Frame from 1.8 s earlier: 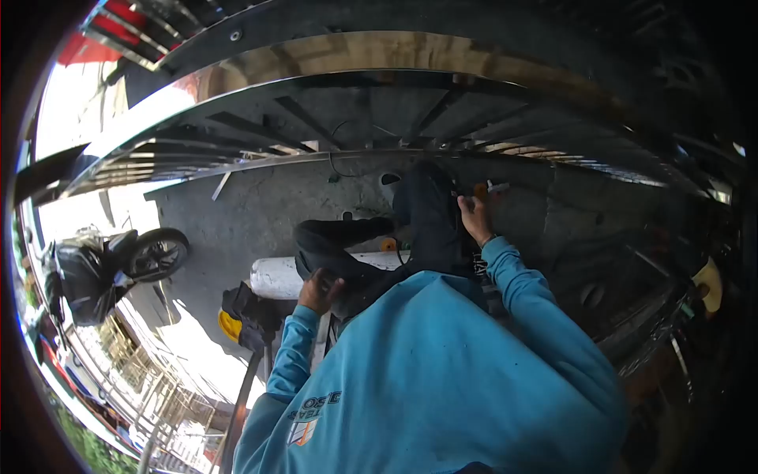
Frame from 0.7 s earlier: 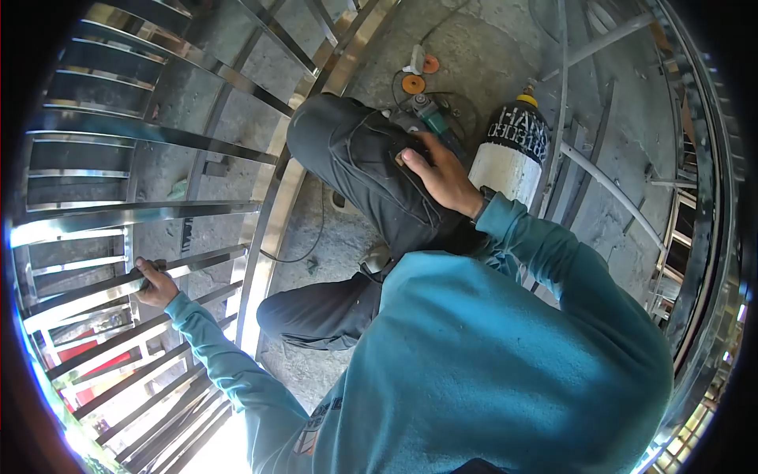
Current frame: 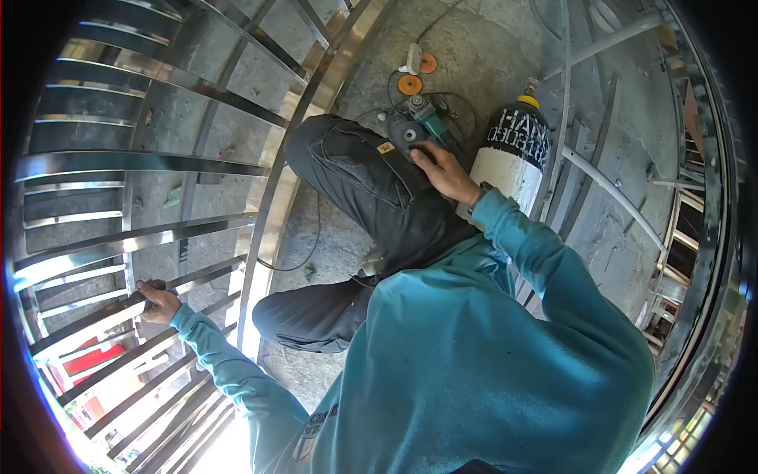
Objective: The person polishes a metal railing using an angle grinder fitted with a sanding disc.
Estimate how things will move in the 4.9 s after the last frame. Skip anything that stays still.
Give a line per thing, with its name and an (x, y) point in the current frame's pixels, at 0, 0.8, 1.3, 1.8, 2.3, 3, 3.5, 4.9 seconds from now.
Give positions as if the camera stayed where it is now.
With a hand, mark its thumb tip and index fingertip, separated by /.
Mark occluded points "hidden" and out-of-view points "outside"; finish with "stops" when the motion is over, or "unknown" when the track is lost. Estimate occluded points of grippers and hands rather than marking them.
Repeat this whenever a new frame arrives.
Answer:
green angle grinder: (431, 122) (431, 122) (431, 122) (430, 120) (431, 120) (427, 124) (381, 195) (398, 195)
grey polishing disc with green centre: hidden hidden hidden hidden hidden hidden (370, 165) (355, 197)
left hand: (138, 279)/(137, 286) (279, 322)/(272, 324) (299, 307)/(294, 310) (300, 292)/(292, 295) (296, 295)/(290, 298) (312, 254)/(292, 256) (404, 194)/(353, 191) (406, 193)/(352, 186)
right hand: (412, 154)/(413, 148) (452, 117)/(457, 109) (456, 115)/(461, 116) (422, 118)/(440, 108) (425, 137)/(441, 106) (425, 139)/(424, 111) (404, 213)/(376, 164) (372, 212)/(340, 179)

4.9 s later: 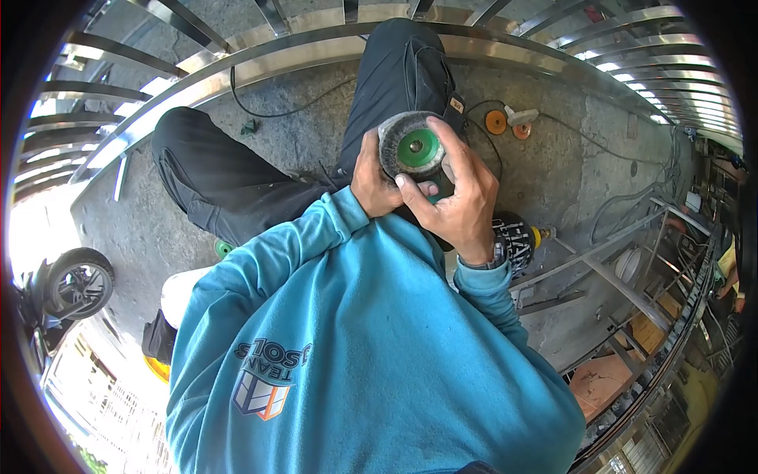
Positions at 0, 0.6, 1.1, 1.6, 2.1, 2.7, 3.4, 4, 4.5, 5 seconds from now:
green angle grinder: (422, 184) (428, 195) (424, 193) (423, 201) (426, 202) (422, 203) (432, 200) (432, 201) (424, 195) (422, 192)
small metal lock nut: hidden (455, 161) (413, 146) (414, 146) (418, 148) (419, 146) (424, 152) hidden hidden hidden
left hand: (431, 193)/(403, 127) (432, 194)/(405, 130) (427, 187)/(405, 132) (430, 184)/(399, 120) (433, 190)/(382, 114) (431, 186)/(384, 114) (435, 189)/(392, 119) (435, 186)/(405, 121) (430, 184)/(409, 127) (423, 172)/(402, 112)
right hand: (404, 175)/(433, 120) (453, 167)/(434, 124) (420, 165)/(411, 148) (427, 154)/(424, 136) (430, 144)/(444, 136) (419, 156)/(430, 147) (441, 179)/(457, 137) (410, 177)/(404, 137) (413, 173)/(400, 157) (388, 152)/(390, 123)

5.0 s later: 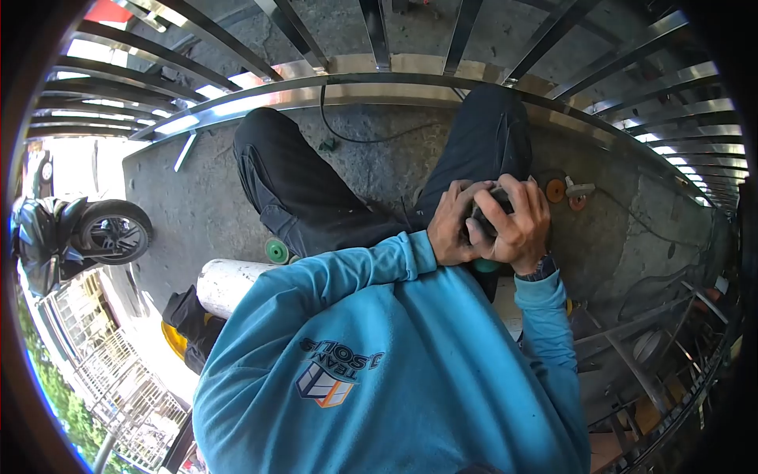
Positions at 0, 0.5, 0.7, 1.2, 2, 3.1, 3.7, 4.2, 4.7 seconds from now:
green angle grinder: (486, 255) (483, 261) (484, 261) (490, 239) (496, 228) (494, 191) (434, 188) (434, 183) (434, 181)
grey polishing disc with green centre: (494, 210) (494, 208) (496, 211) (503, 261) (536, 171) (512, 114) (420, 113) (418, 117) (416, 118)
green polishing compound bar: (328, 145) (328, 145) (328, 145) hidden hidden (372, 164) (400, 227) hidden hidden
small metal lock nut: hidden hidden hidden (503, 262) (537, 172) (512, 114) hidden hidden hidden
left hand: (490, 236)/(487, 182) (493, 245)/(480, 175) (489, 237)/(485, 181) (488, 276)/(495, 206) (337, 162)/(332, 142) (368, 144)/(379, 146) (406, 269)/(431, 248) (414, 274)/(434, 260) (407, 269)/(433, 263)
right hand: (470, 217)/(478, 192) (470, 218)/(479, 194) (471, 216)/(483, 190) (554, 216)/(508, 193) (535, 227)/(492, 189) (530, 177)/(487, 144) (432, 162)/(424, 152) (425, 162)/(422, 149) (420, 161)/(422, 146)

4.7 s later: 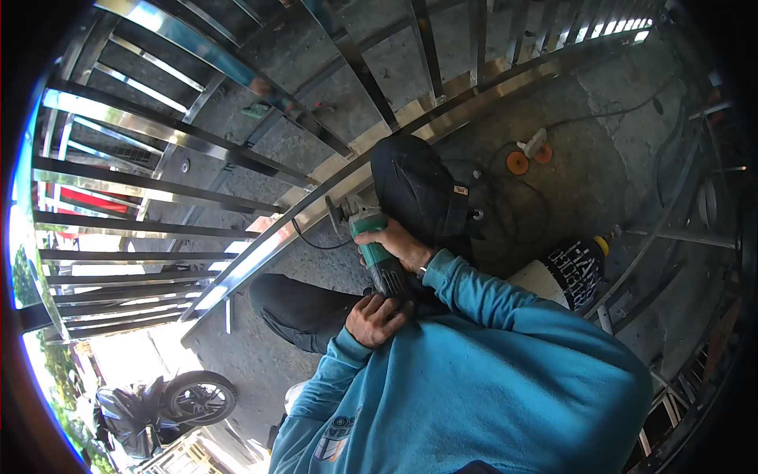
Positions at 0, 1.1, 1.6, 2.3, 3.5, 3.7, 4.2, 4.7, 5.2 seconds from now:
green angle grinder: (375, 246) (542, 101) hidden hidden (658, 48) (643, 60) (633, 89) (618, 115) (610, 134)
grey polishing disc with green centre: (333, 216) (488, 24) hidden hidden (634, 13) (624, 27) (619, 51) (599, 70) (598, 88)
small metal lock nut: hidden hidden hidden hidden (634, 13) (624, 27) (618, 50) hidden hidden
left hand: (398, 318)/(411, 303) (245, 233)/(218, 176) unknown
right hand: (356, 241)/(358, 227) (515, 73)/(541, 57) unknown

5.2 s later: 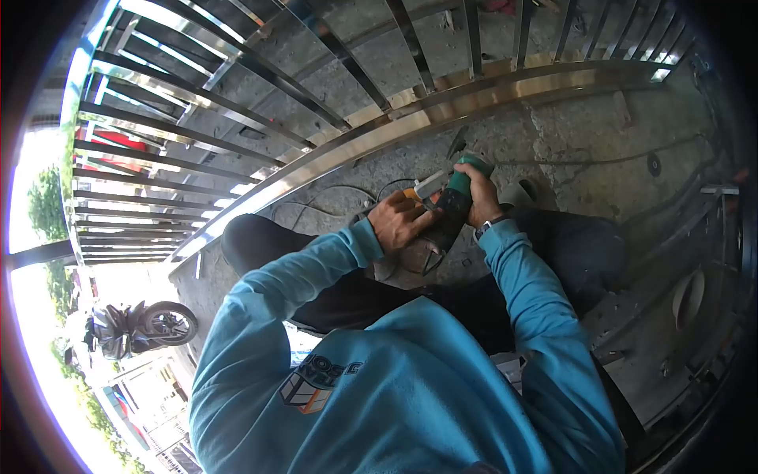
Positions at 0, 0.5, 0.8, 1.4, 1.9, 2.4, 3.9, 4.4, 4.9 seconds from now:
green angle grinder: (455, 201) (451, 189) (430, 207) (450, 203) (432, 197) (428, 210) (420, 193) (415, 203) (412, 181)
grey polishing disc with green centre: (457, 143) (444, 135) (416, 153) (431, 126) (410, 151) (398, 163) (396, 145) (392, 169) (388, 142)
green polishing compound bar: hidden hidden hidden (365, 191) (361, 166) (373, 160) hidden hidden (396, 208)
left hand: (432, 241)/(441, 212) (422, 238)/(441, 204) (408, 262)/(425, 235) (376, 201)/(383, 181) (356, 150)/(367, 147) (377, 159)/(377, 156) (416, 264)/(427, 217) (405, 246)/(409, 210) (404, 210)/(408, 203)
right hand: (458, 166)/(456, 169) (453, 165)/(452, 170) (428, 182)/(431, 184) (440, 160)/(443, 165) (415, 176)/(436, 158) (407, 195)/(436, 167) (431, 169)/(414, 179) (423, 184)/(416, 189) (397, 177)/(427, 141)

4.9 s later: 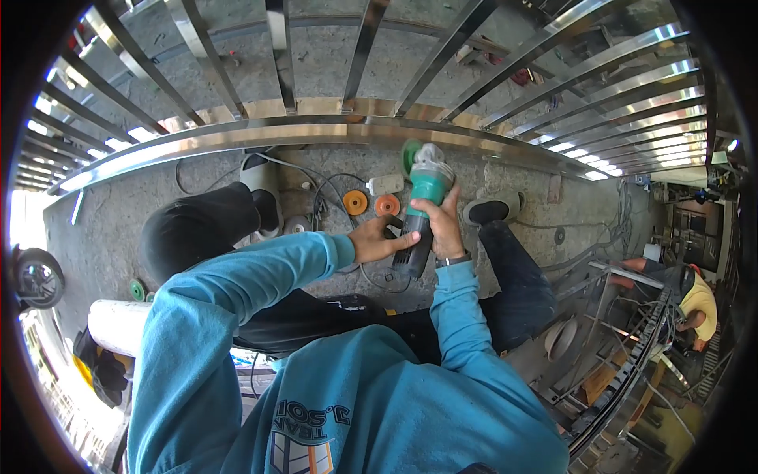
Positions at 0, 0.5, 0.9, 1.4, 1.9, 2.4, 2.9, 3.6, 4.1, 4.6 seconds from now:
green angle grinder: (423, 207) (411, 159) (400, 151) (414, 179) (402, 158) (397, 145) (410, 182) (397, 146) (400, 170) (389, 139)
grey polishing disc with green centre: (413, 158) (382, 118) (376, 113) (394, 139) (388, 122) (380, 112) (394, 145) (384, 116) (391, 135) (381, 108)
green polishing compound bar: (393, 226) (390, 187) (384, 168) (395, 197) (383, 188) (378, 173) (390, 209) (378, 176) (376, 199) (363, 169)
left hand: (420, 238)/(396, 222) (390, 134)/(407, 178) (393, 122)/(397, 161) (404, 151)/(406, 192) (389, 139)/(399, 182) (388, 123)/(398, 162) (401, 158)/(404, 203) (390, 126)/(400, 163) (394, 149)/(395, 191) (379, 117)/(389, 153)
right hand: (417, 201)/(446, 174) (398, 150)/(426, 112) (388, 134)/(415, 99) (403, 164)/(432, 130) (396, 159)/(428, 119) (389, 137)/(416, 104) (404, 179)/(432, 141) (391, 142)/(417, 104) (397, 167)/(427, 128) (384, 134)/(406, 100)

